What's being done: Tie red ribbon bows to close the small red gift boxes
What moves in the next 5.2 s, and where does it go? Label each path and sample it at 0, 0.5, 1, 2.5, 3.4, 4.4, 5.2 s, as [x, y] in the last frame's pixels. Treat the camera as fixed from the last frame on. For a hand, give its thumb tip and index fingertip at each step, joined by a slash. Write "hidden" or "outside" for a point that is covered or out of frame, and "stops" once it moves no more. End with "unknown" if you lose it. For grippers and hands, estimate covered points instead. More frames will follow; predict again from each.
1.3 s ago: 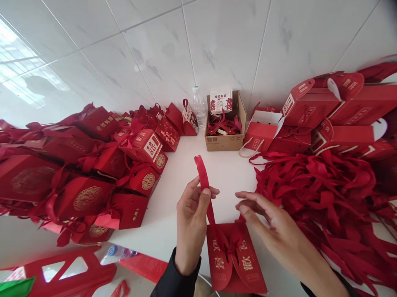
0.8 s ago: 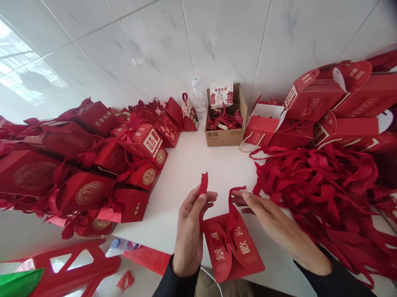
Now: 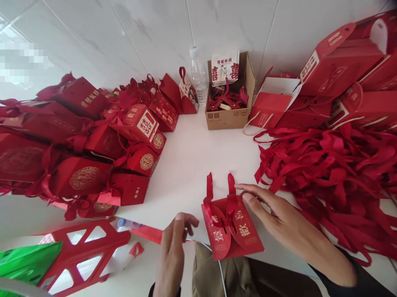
red satin ribbon: [223, 211] [228, 213] [229, 216] [224, 215] [226, 212] [229, 220] [228, 210]
left hand: [184, 211]/[196, 222] [211, 210]/[210, 208] [208, 218]/[217, 209] [203, 213]/[211, 204] [225, 215]/[233, 209] [230, 209]/[240, 215] [233, 210]/[239, 230]
right hand: [245, 197]/[237, 191] [245, 211]/[242, 213] [248, 214]/[249, 213] [243, 216]/[231, 212] [235, 211]/[228, 210] [236, 222]/[228, 222] [238, 207]/[228, 205]

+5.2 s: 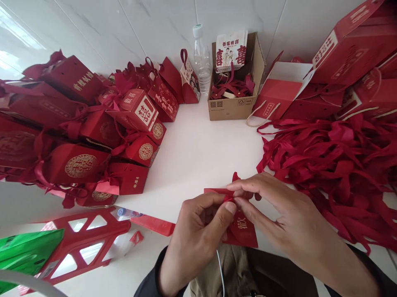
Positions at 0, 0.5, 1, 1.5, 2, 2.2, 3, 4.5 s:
small red gift box with gold characters: [236, 223] [235, 222] [233, 221] [231, 222] [229, 220] [229, 219] [233, 220] [230, 216]
red satin ribbon: [230, 200] [227, 203] [224, 201] [224, 203] [224, 203] [225, 208] [223, 207] [223, 205]
left hand: [235, 199]/[241, 219] [228, 197]/[239, 222] [218, 190]/[233, 205] [227, 197]/[233, 207] [227, 197]/[234, 199] [230, 202]/[232, 199] [231, 208]/[231, 192] [213, 209]/[217, 195]
right hand: [240, 197]/[230, 194] [231, 196]/[230, 203] [234, 200]/[236, 205] [234, 206]/[234, 212] [232, 212]/[228, 216] [237, 209]/[231, 209] [235, 199]/[230, 205] [232, 198]/[230, 207]

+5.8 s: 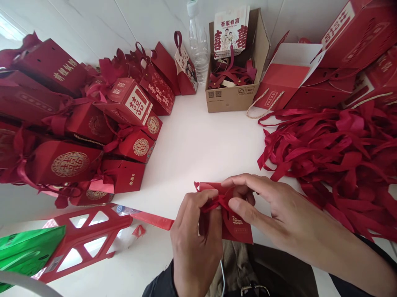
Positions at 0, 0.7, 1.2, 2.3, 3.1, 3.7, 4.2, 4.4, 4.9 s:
left hand: [207, 206]/[219, 201] [219, 197]/[225, 202] [214, 199]/[219, 200] [204, 207]/[212, 199] [208, 212]/[211, 213] [202, 205]/[206, 207] [207, 203]/[207, 203] [209, 206]/[212, 206] [212, 207]/[209, 209]
right hand: [227, 201]/[221, 193] [225, 196]/[220, 196] [226, 195]/[224, 202] [228, 187]/[230, 197] [228, 192]/[225, 191] [232, 187]/[227, 188] [232, 189]/[235, 194] [231, 190]/[227, 186] [234, 189]/[230, 192]

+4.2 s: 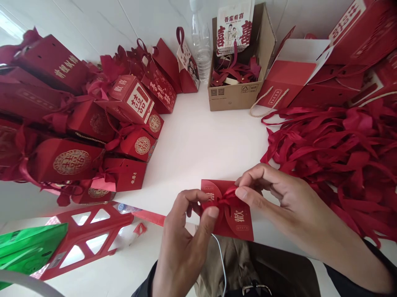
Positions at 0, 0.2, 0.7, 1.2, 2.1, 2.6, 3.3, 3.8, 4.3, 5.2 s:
small red gift box with gold characters: [227, 211] [227, 212] [227, 212] [226, 211] [224, 205] [223, 206] stops
red satin ribbon: [222, 201] [223, 201] [222, 202] [220, 202] [218, 196] [218, 193] [218, 197] [217, 199] [216, 203] [217, 203]
left hand: [210, 202]/[210, 202] [212, 205]/[215, 206] [215, 206]/[212, 208] [208, 204]/[209, 210] [203, 203]/[208, 198] [200, 201]/[206, 200] [202, 196]/[204, 195] [204, 203]/[200, 193] [209, 209]/[204, 202] [208, 221]/[208, 202]
right hand: [236, 188]/[239, 193] [235, 189]/[231, 185] [238, 188]/[234, 191] [239, 185]/[236, 191] [238, 191]/[235, 183] [233, 192]/[230, 192] [228, 215]/[225, 216] [229, 180]/[230, 186] [224, 204]/[227, 202] [231, 210]/[233, 218]

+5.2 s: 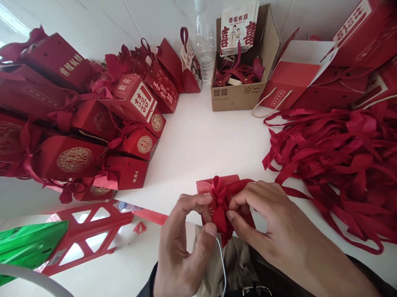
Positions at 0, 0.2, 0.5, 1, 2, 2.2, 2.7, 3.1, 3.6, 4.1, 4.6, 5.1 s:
small red gift box with gold characters: [223, 204] [226, 204] [226, 204] [225, 205] [226, 203] [226, 204] [226, 207] [225, 207] [225, 214] [222, 210] stops
left hand: [211, 220]/[210, 201] [217, 223]/[212, 200] [216, 220]/[213, 200] [211, 228]/[206, 207] [213, 223]/[206, 219] [207, 220]/[209, 225] [205, 228]/[208, 236] [179, 222]/[184, 218] [234, 236]/[180, 215] [238, 234]/[167, 215] [230, 235]/[172, 200] [194, 198]/[205, 198]
right hand: [233, 209]/[235, 218] [232, 181]/[224, 178] [219, 176]/[218, 180] [223, 174]/[224, 182] [227, 176]/[225, 172] [227, 173]/[226, 179] [230, 174]/[228, 181] [246, 186]/[238, 175] [253, 193]/[249, 198] [259, 190]/[249, 189] [260, 193]/[254, 192] [235, 183]/[233, 184]

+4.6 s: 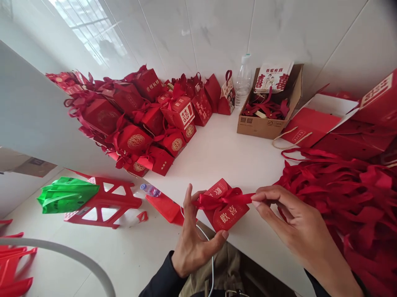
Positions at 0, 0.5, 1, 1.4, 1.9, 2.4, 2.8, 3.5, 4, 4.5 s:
red satin ribbon: [223, 200] [224, 199] [229, 196] stops
left hand: [224, 229]/[189, 186] [205, 188]/[213, 192] [220, 190]/[226, 194] [223, 191]/[225, 193] [221, 189]/[223, 193] [222, 188]/[222, 193] [223, 182]/[223, 195] [226, 192]/[225, 197] [225, 189]/[227, 195] [224, 186]/[227, 196]
right hand: [255, 201]/[251, 201] [238, 189]/[236, 190] [240, 188]/[235, 181] [235, 189]/[230, 188] [227, 186]/[225, 183] [229, 184]/[224, 181] [230, 179]/[225, 182] [230, 180]/[224, 177] [229, 192]/[230, 198] [229, 193]/[230, 199]

